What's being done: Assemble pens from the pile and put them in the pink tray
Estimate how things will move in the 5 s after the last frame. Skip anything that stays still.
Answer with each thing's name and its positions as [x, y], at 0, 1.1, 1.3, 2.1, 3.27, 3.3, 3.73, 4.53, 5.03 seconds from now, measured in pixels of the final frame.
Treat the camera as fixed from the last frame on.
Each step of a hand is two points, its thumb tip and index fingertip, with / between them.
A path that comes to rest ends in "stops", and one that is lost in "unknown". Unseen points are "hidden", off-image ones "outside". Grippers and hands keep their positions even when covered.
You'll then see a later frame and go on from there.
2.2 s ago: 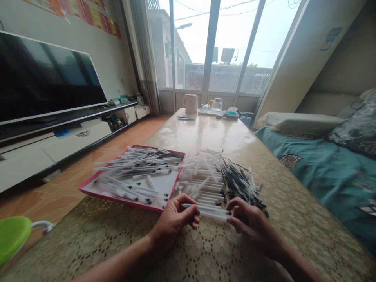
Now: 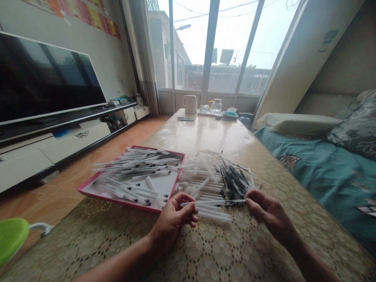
translucent pen barrel: [203, 203] [205, 216] [210, 237] [206, 219] hidden hidden hidden hidden hidden
translucent pen barrel: hidden hidden hidden [171, 177] [208, 220] [209, 220] [209, 236] [183, 207] [215, 209]
thin pen refill: [234, 201] [232, 191] hidden hidden hidden hidden hidden hidden hidden
left hand: [196, 204]/[193, 204] [168, 199]/[176, 201] [153, 189]/[158, 189] [175, 180]/[175, 177] [203, 228]/[204, 220] [201, 227]/[203, 219] [210, 242]/[201, 238] [192, 201]/[186, 228] [201, 211]/[198, 193]
right hand: [247, 199]/[247, 204] [239, 206]/[237, 207] [227, 232]/[227, 220] [222, 218]/[225, 221] [221, 225]/[220, 229] [222, 223]/[222, 228] [215, 238]/[222, 247] [245, 211]/[250, 219] [226, 220]/[227, 228]

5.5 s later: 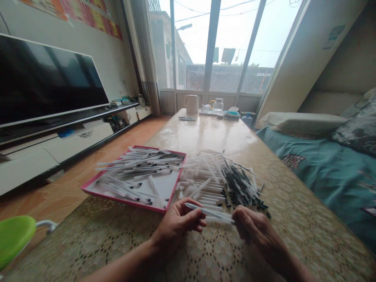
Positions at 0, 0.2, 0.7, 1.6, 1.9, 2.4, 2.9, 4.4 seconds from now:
left hand: [202, 211]/[201, 210] [201, 209]/[198, 208] [201, 209]/[198, 209] [201, 209]/[198, 209] [202, 209]/[198, 209] [202, 209]/[198, 209] [202, 208]/[198, 208] [197, 204]/[189, 185]
right hand: [236, 213]/[236, 231] [235, 216]/[235, 232] [234, 217]/[234, 224] [234, 216]/[232, 223] [234, 216]/[232, 223] [233, 216]/[229, 216] [234, 214]/[231, 223] [259, 188]/[261, 187]

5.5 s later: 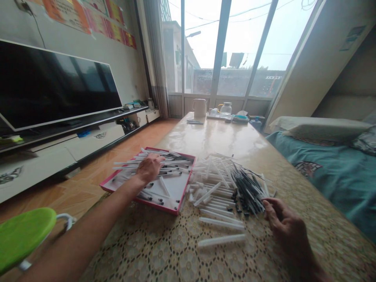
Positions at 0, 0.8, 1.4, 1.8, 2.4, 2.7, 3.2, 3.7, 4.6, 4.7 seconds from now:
translucent pen barrel: [222, 240] [230, 206] hidden hidden hidden hidden hidden hidden hidden hidden
translucent pen barrel: hidden [193, 158] [217, 201] [220, 223] [227, 237] [230, 236] [236, 209] [220, 222] [217, 211] [217, 211]
left hand: [163, 164]/[166, 164] [183, 171]/[184, 173] [207, 207]/[207, 214] [219, 226]/[218, 226] [223, 236]/[215, 245] [221, 221]/[207, 240] [205, 195]/[197, 178] [225, 223]/[222, 222] [211, 208]/[207, 210] [211, 208]/[207, 210]
right hand: [264, 204]/[262, 203] [238, 220]/[242, 228] [238, 165]/[236, 171] [230, 232]/[232, 240] [231, 241]/[240, 253] [242, 238]/[250, 244] [244, 219]/[238, 217] [232, 231]/[228, 234] [243, 220]/[240, 227] [244, 219]/[244, 234]

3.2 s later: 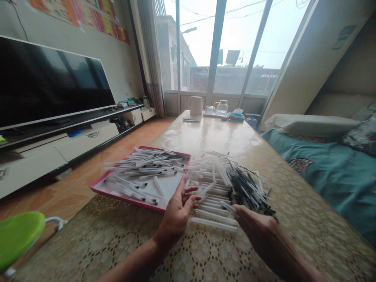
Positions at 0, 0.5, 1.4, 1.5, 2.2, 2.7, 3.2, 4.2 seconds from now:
translucent pen barrel: [230, 208] [215, 222] [211, 211] [211, 211] [211, 211] [211, 211] [212, 211] [208, 204]
left hand: [199, 195]/[192, 177] [219, 223]/[217, 222] [205, 208]/[201, 210] [205, 208]/[202, 210] [206, 208]/[203, 210] [207, 209]/[203, 210] [207, 208]/[203, 209] [202, 203]/[198, 201]
right hand: [239, 217]/[232, 216] [227, 231]/[223, 234] [237, 218]/[235, 225] [239, 218]/[239, 232] [238, 218]/[237, 228] [236, 220]/[234, 223] [237, 218]/[234, 225] [255, 206]/[255, 212]

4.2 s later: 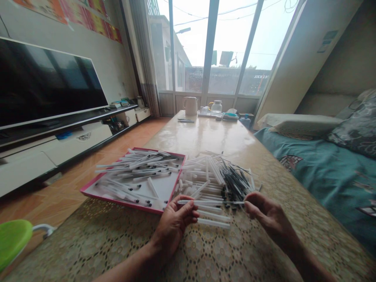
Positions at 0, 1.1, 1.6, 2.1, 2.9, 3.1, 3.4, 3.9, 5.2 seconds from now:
translucent pen barrel: [201, 203] [205, 219] [210, 249] [222, 192] hidden hidden hidden hidden hidden
translucent pen barrel: hidden hidden hidden hidden [208, 221] [215, 225] [215, 240] [226, 207] [207, 211]
thin pen refill: [233, 203] [241, 186] hidden hidden hidden hidden hidden hidden hidden
left hand: [195, 202]/[192, 201] [179, 220]/[186, 221] [151, 182]/[154, 186] unknown
right hand: [246, 203]/[247, 209] [250, 198]/[248, 199] [220, 247]/[219, 245] [232, 200]/[234, 207] [216, 227]/[214, 221] [222, 232]/[224, 240] [218, 244]/[228, 251] [232, 212]/[232, 220] [232, 218]/[235, 229]

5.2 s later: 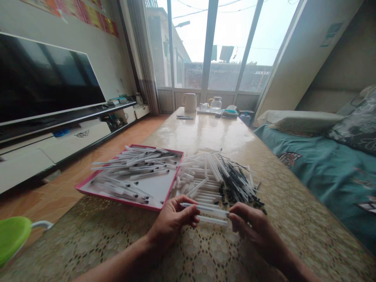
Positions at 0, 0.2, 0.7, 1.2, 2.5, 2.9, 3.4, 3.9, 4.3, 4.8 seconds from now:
translucent pen barrel: [204, 208] [204, 209] [205, 208] [204, 208] [203, 204] [201, 200] [205, 212] stops
thin pen refill: hidden hidden hidden hidden hidden [236, 198] [275, 179] [271, 180] [268, 181] [268, 186]
left hand: [199, 206]/[196, 207] [198, 207]/[196, 207] [198, 206]/[196, 207] [199, 206]/[197, 207] [195, 202]/[193, 202] [194, 201]/[192, 200] [193, 199]/[188, 184] [196, 203]/[194, 192] [207, 236]/[209, 238] [205, 239]/[211, 244]
right hand: [229, 215]/[232, 226] [231, 212]/[232, 227] [230, 215]/[230, 223] [229, 214]/[228, 222] [230, 207]/[227, 210] [253, 197]/[251, 200] [289, 186]/[289, 189] unknown

